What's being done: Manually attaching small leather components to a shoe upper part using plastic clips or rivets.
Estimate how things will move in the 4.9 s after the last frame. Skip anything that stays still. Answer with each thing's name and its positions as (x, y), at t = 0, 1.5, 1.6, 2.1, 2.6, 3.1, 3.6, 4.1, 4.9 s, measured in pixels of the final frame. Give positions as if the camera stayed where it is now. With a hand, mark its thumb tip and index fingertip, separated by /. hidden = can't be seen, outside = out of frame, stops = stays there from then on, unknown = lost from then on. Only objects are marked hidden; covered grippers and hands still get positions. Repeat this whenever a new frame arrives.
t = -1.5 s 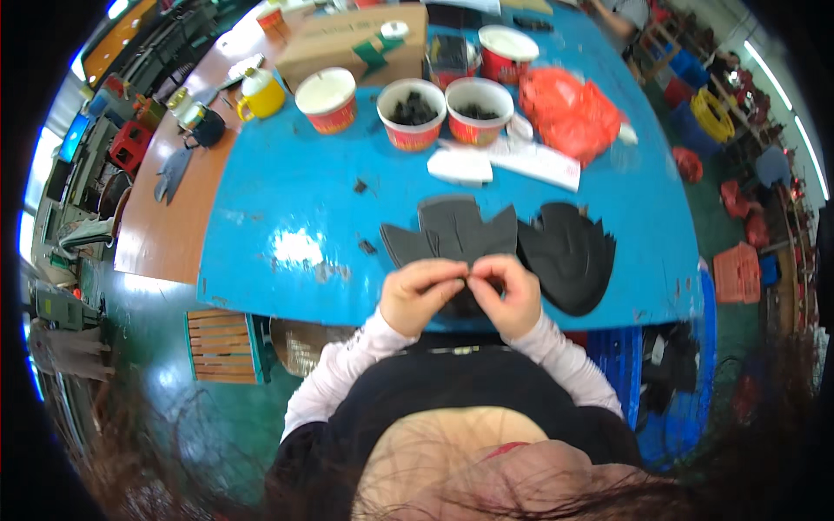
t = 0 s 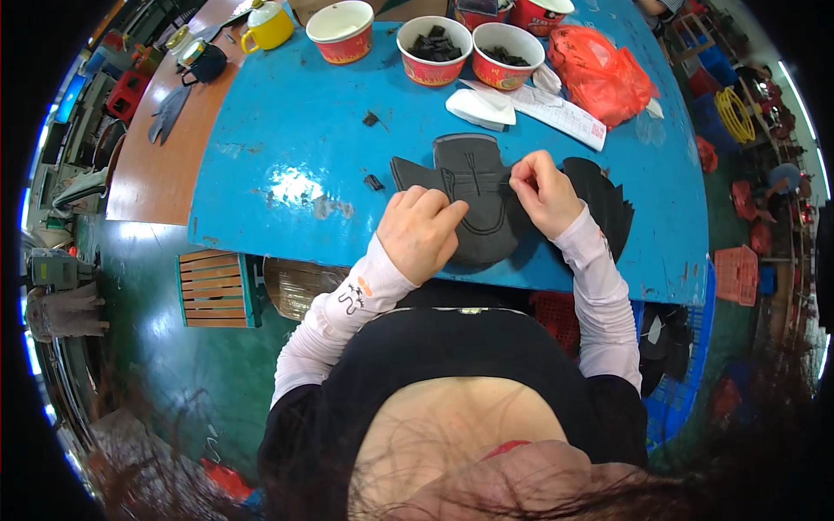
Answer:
left hand: (445, 227)/(463, 207) (474, 215)/(480, 202) (475, 219)/(483, 202) (472, 217)/(483, 201) (448, 240)/(461, 225) (452, 256)/(460, 239) (468, 267)/(481, 254) (494, 233)/(502, 212) (495, 228)/(499, 210)
right hand: (514, 182)/(523, 174) (508, 206)/(502, 199) (515, 209)/(505, 201) (578, 190)/(614, 176) (608, 188)/(635, 177) (594, 176)/(604, 180) (615, 176)/(622, 171) (635, 216)/(643, 209) (501, 223)/(511, 211)

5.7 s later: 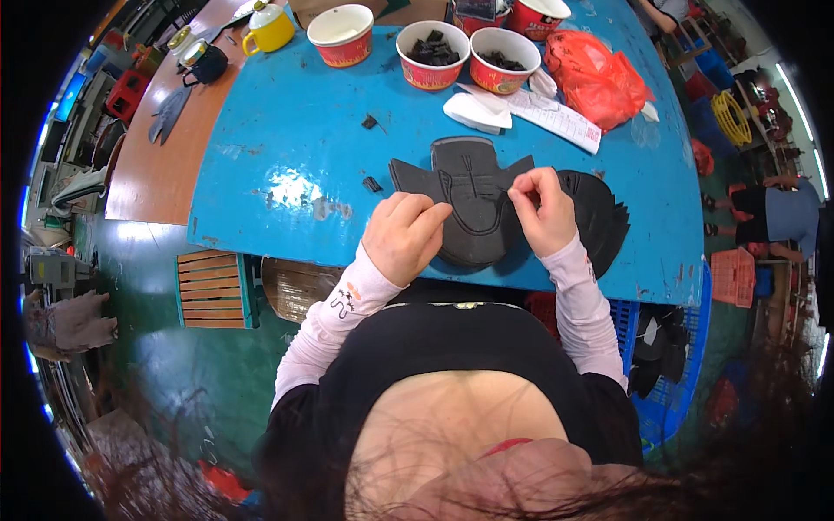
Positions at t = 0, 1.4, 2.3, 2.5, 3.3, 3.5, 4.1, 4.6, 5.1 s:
left hand: (434, 224)/(447, 209) (440, 225)/(457, 202) (441, 228)/(460, 206) (445, 229)/(461, 207) (446, 218)/(465, 197) (446, 223)/(471, 197) (434, 218)/(451, 200) (441, 233)/(441, 205) (452, 229)/(446, 201)
right hand: (513, 193)/(523, 186) (486, 209)/(477, 201) (470, 196)/(468, 192) (495, 181)/(502, 172) (520, 191)/(530, 180) (517, 191)/(528, 180) (511, 196)/(524, 185) (460, 214)/(475, 200) (468, 221)/(464, 217)

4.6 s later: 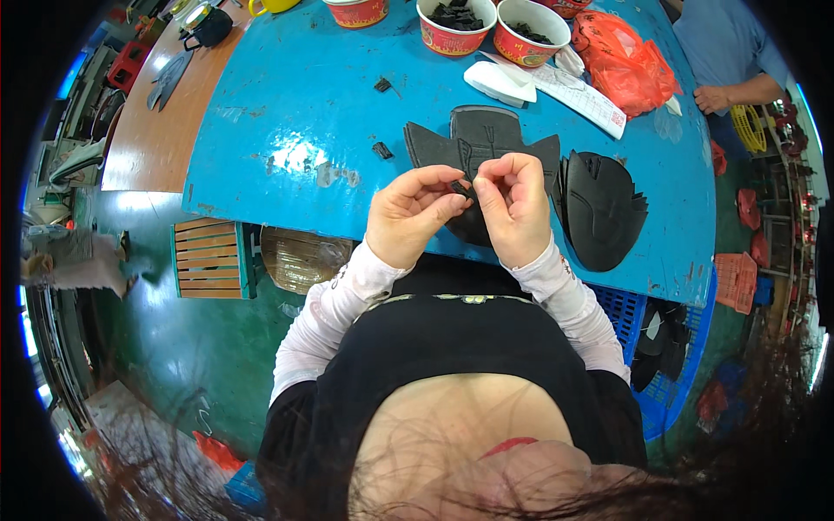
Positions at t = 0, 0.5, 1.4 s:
small black leather piece: (461, 190) (470, 184) (354, 141)
left hand: (455, 201)/(456, 170) (466, 198)/(461, 168) (363, 141)/(360, 128)
right hand: (476, 182)/(493, 168) (484, 190)/(480, 185) (534, 184)/(542, 170)

